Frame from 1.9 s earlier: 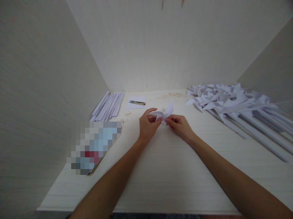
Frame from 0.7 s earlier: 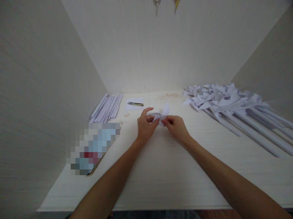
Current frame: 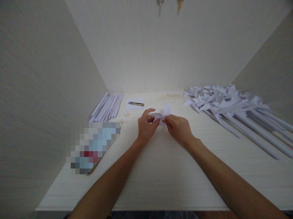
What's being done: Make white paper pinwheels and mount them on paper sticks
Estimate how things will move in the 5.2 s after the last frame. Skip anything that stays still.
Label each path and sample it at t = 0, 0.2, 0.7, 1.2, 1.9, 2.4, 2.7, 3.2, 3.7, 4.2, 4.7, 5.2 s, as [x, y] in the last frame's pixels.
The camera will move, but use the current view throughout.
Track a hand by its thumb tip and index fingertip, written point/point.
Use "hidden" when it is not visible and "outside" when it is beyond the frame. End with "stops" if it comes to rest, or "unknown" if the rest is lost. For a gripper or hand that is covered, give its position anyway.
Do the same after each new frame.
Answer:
left hand: [159, 120]/[155, 110] [159, 119]/[155, 110] [159, 119]/[155, 110] [159, 118]/[154, 110] [158, 119]/[154, 110] [157, 119]/[153, 110] [157, 118]/[153, 110] [157, 118]/[154, 111] [158, 118]/[155, 110] [160, 118]/[161, 114] [159, 117]/[159, 117] [160, 119]/[163, 115]

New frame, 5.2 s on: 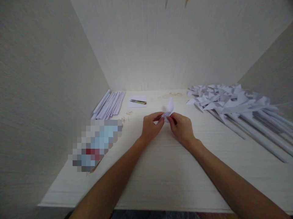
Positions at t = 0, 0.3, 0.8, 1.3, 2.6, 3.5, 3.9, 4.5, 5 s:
white paper pinwheel: [168, 113] [169, 112] [169, 112] [169, 112] [169, 123] [170, 120] [167, 118] stops
left hand: [164, 118]/[167, 114] [165, 118]/[168, 115] [165, 116]/[167, 115] [166, 118]/[168, 116] [166, 125]/[167, 124] [168, 121]/[168, 122] [167, 119]/[166, 123] stops
right hand: [168, 118]/[171, 124] [168, 115]/[172, 122] [168, 116]/[169, 123] [169, 116]/[169, 122] [170, 125]/[172, 130] [170, 122]/[171, 127] [168, 121]/[171, 128] [170, 122]/[174, 129] [169, 122]/[170, 128]

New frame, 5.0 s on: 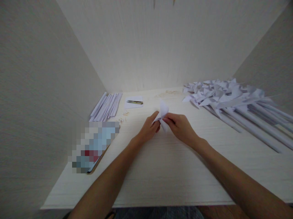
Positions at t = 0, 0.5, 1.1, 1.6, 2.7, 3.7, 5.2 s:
left hand: [162, 117]/[161, 123] [161, 114]/[159, 122] [162, 116]/[160, 122] [163, 116]/[162, 122] [163, 118]/[162, 121] [165, 115]/[162, 123] [159, 111]/[157, 119]
right hand: [164, 120]/[166, 126] [163, 118]/[166, 123] [168, 119]/[167, 123] [167, 120]/[168, 125] [163, 118]/[167, 106] [161, 117]/[164, 111] [164, 116]/[169, 109]

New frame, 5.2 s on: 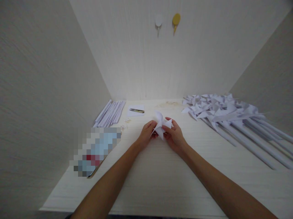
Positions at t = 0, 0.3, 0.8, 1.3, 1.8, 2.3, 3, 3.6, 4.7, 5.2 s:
left hand: [158, 121]/[157, 128] [163, 131]/[164, 120] [164, 128]/[161, 127] [165, 128]/[161, 127] [160, 125]/[158, 122] [162, 125]/[160, 123] [162, 125]/[161, 124] [160, 124]/[160, 125] [155, 122]/[157, 122] [158, 125]/[158, 121]
right hand: [162, 126]/[167, 119] [168, 123]/[171, 119] [165, 124]/[169, 119] [165, 124]/[169, 119] [166, 123]/[172, 118] [166, 123]/[171, 118] [165, 123]/[171, 118] [163, 125]/[173, 116] [159, 127]/[167, 118] [162, 126]/[170, 117]

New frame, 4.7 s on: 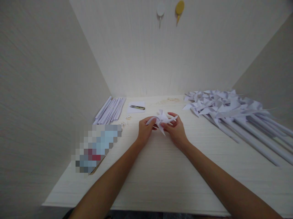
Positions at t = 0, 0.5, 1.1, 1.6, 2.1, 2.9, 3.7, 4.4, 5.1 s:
white paper pinwheel: [162, 120] [166, 120] [167, 122] [168, 122] [166, 119] [171, 117] [172, 115] [173, 116] [173, 119]
rolled white paper stick: hidden hidden hidden hidden hidden hidden [118, 91] [160, 136] [153, 147]
left hand: [156, 119]/[158, 119] [159, 122]/[159, 118] [158, 129]/[168, 120] [159, 129]/[169, 120] [153, 123]/[157, 109] [105, 103]/[108, 104] [121, 99]/[118, 97] [165, 137]/[163, 124] [164, 129]/[165, 122]
right hand: [161, 123]/[168, 115] [164, 122]/[171, 113] [162, 124]/[168, 113] [163, 123]/[168, 115] [164, 121]/[169, 118] [168, 118]/[172, 115] [169, 117]/[173, 114] [172, 117]/[174, 116] [171, 118]/[171, 115]

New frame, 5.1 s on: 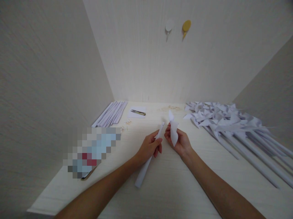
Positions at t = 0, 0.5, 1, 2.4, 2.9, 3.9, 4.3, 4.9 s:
white paper pinwheel: [173, 128] [171, 127] [170, 127] [167, 126] stops
left hand: [164, 138]/[165, 130] [164, 140]/[166, 130] [164, 141]/[164, 130] [164, 141]/[166, 132] [162, 137]/[166, 133] [162, 136]/[165, 139] stops

